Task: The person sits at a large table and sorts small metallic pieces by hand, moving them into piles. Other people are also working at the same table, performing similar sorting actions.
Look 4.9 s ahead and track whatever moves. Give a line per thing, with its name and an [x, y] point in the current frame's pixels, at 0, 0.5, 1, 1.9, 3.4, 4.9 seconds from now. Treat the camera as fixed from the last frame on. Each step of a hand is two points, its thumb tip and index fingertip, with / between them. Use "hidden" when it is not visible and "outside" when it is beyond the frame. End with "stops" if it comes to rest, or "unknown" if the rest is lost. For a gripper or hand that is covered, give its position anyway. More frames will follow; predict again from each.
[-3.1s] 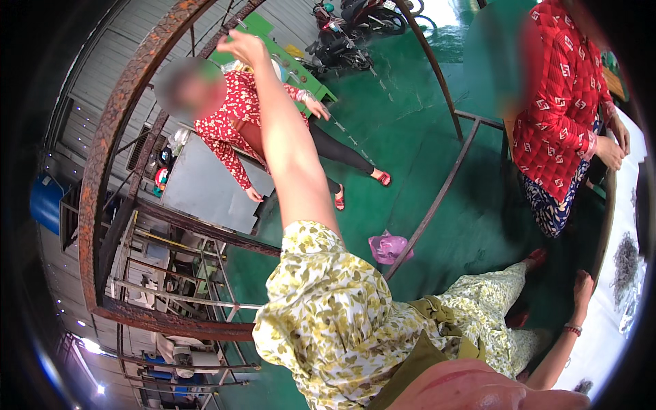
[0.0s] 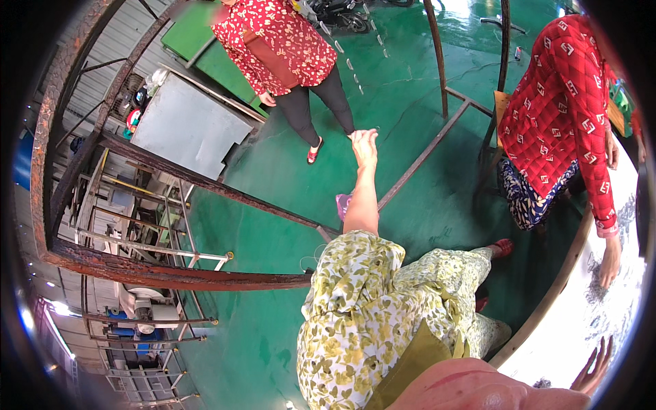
small bunch of linked metal hooks and plates: hidden hidden hidden [539, 308] [538, 339] [572, 292]
left hand: [377, 135]/[376, 135] [535, 286]/[536, 284] [517, 327]/[519, 322] [540, 305]/[543, 305] [583, 305]/[583, 305] [575, 288]/[574, 290]

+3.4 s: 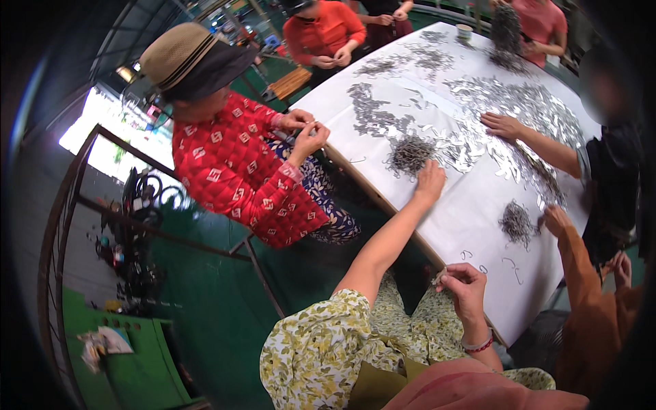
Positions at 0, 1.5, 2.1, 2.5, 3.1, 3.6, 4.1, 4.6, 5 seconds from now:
small bunch of linked metal hooks and plates: [439, 278] [397, 236] [387, 259] [389, 256] [400, 259] [406, 251] [404, 261] [387, 284] [392, 292]
left hand: [437, 177]/[438, 176] [393, 234]/[396, 233] [383, 255]/[383, 255] [386, 254]/[386, 251] [396, 259]/[397, 255] [401, 260]/[399, 257] [415, 187]/[410, 188] [410, 190]/[406, 191] [399, 170]/[400, 170]
right hand: [444, 277]/[446, 269] [483, 153]/[486, 140] [481, 194]/[480, 178] [490, 179]/[486, 173] [467, 193]/[465, 189] [412, 249]/[410, 235] [410, 264]/[408, 254] [395, 291]/[392, 282] [397, 297]/[394, 289]

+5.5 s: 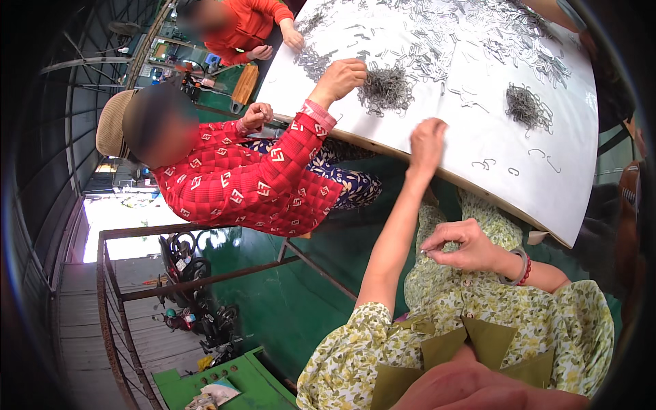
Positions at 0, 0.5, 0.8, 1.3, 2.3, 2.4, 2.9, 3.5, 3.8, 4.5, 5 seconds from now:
small bunch of linked metal hooks and plates: [423, 252] [426, 242] [425, 233] [426, 199] [431, 204] [431, 205] [428, 181] [433, 191] [434, 196] [425, 201] [425, 205]
left hand: [449, 126]/[446, 124] [407, 112]/[406, 109] [404, 115]/[403, 111] [421, 203]/[418, 198] [426, 205]/[427, 201] [426, 207]/[426, 203] [431, 194]/[430, 189] [398, 113]/[397, 111] [408, 106]/[406, 106] [389, 97]/[390, 97] [384, 91]/[384, 92]
right hand: [435, 253]/[428, 246] [437, 245]/[431, 238] [433, 235]/[427, 229] [436, 202]/[430, 195] [494, 98]/[492, 99] [494, 99]/[491, 100] [435, 178]/[429, 170] [439, 191]/[430, 183] [441, 196]/[433, 189] [434, 207]/[423, 195] [435, 210]/[425, 197]

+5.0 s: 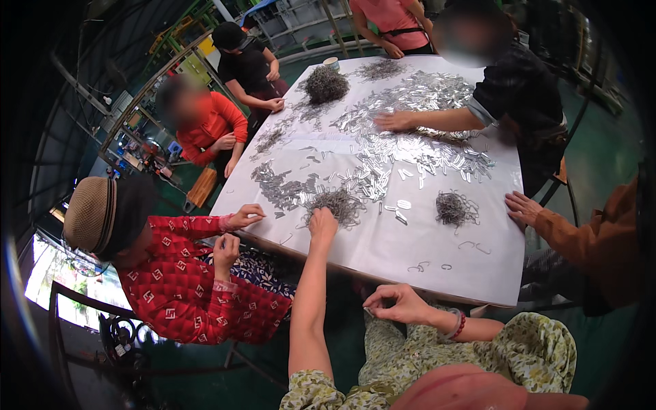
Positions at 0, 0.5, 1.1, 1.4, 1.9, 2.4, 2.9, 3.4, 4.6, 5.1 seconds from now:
small bunch of linked metal hooks and plates: [367, 311] [368, 309] [368, 298] [362, 296] [370, 305] [373, 309] [371, 300] [373, 294] [366, 334] [366, 323]
left hand: [326, 214]/[325, 214] [348, 229]/[346, 228] [367, 305]/[365, 300] [357, 298]/[355, 296] [366, 304]/[365, 303] [368, 312]/[366, 310] [372, 305]/[371, 304] [375, 302]/[371, 299] [365, 246]/[363, 245] [350, 231]/[349, 230]
right hand: [376, 313]/[366, 305] [376, 309]/[367, 302] [375, 297]/[368, 290] [369, 299]/[360, 288] [405, 213]/[405, 211] [403, 217]/[401, 217] [380, 255]/[374, 249] [376, 291]/[372, 283] [374, 334]/[368, 329] [371, 325]/[366, 319]

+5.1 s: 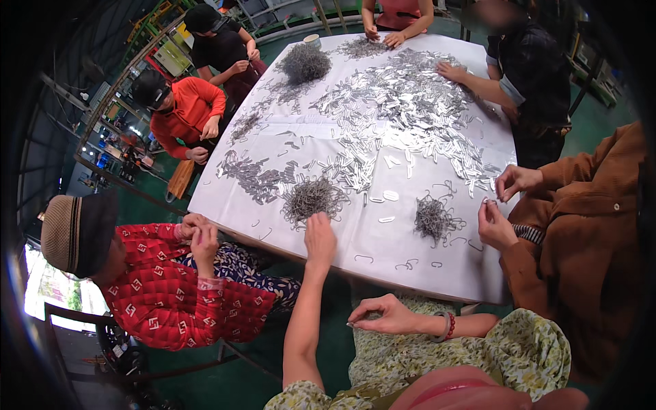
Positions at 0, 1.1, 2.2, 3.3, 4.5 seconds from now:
small bunch of linked metal hooks and plates: [352, 325] [347, 312] [352, 304] [365, 308] [354, 281]
left hand: [327, 223]/[326, 222] [347, 316]/[345, 314] [359, 311]/[354, 309] [301, 226]/[301, 223] [352, 283]/[350, 282]
right hand: [357, 326]/[351, 321] [357, 316]/[349, 309] [356, 304]/[346, 293] [367, 301]/[362, 296] [360, 274]/[353, 269]

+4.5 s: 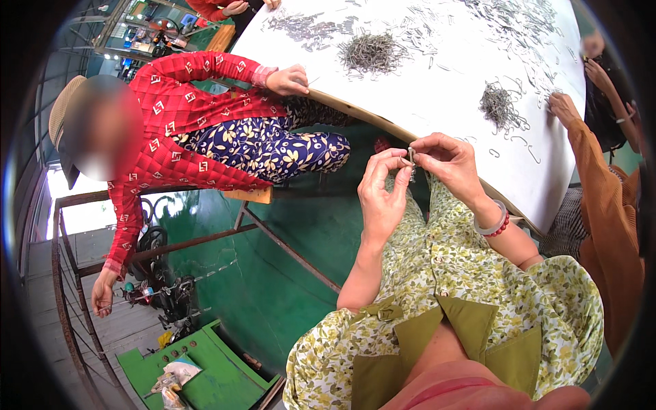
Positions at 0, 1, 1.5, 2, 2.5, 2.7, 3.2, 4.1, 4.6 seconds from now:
small bunch of linked metal hooks and plates: [411, 164] [402, 146] [405, 152] [400, 139] [400, 167] [400, 174] [400, 200] [415, 190] [418, 171]
left hand: [408, 166]/[406, 164] [395, 150]/[395, 146] [400, 154]/[398, 150] [402, 154]/[398, 150] [358, 86]/[359, 89] [368, 72]/[365, 74] [372, 93]/[369, 89] [396, 163]/[402, 159] [411, 167]/[412, 162]
right hand: [419, 158]/[413, 148] [443, 59]/[440, 58] [439, 60]/[431, 52] [405, 137]/[396, 123] [404, 170]/[396, 160] [405, 178]/[398, 168] [406, 202]/[398, 191] [426, 184]/[420, 173] [428, 174]/[421, 160]

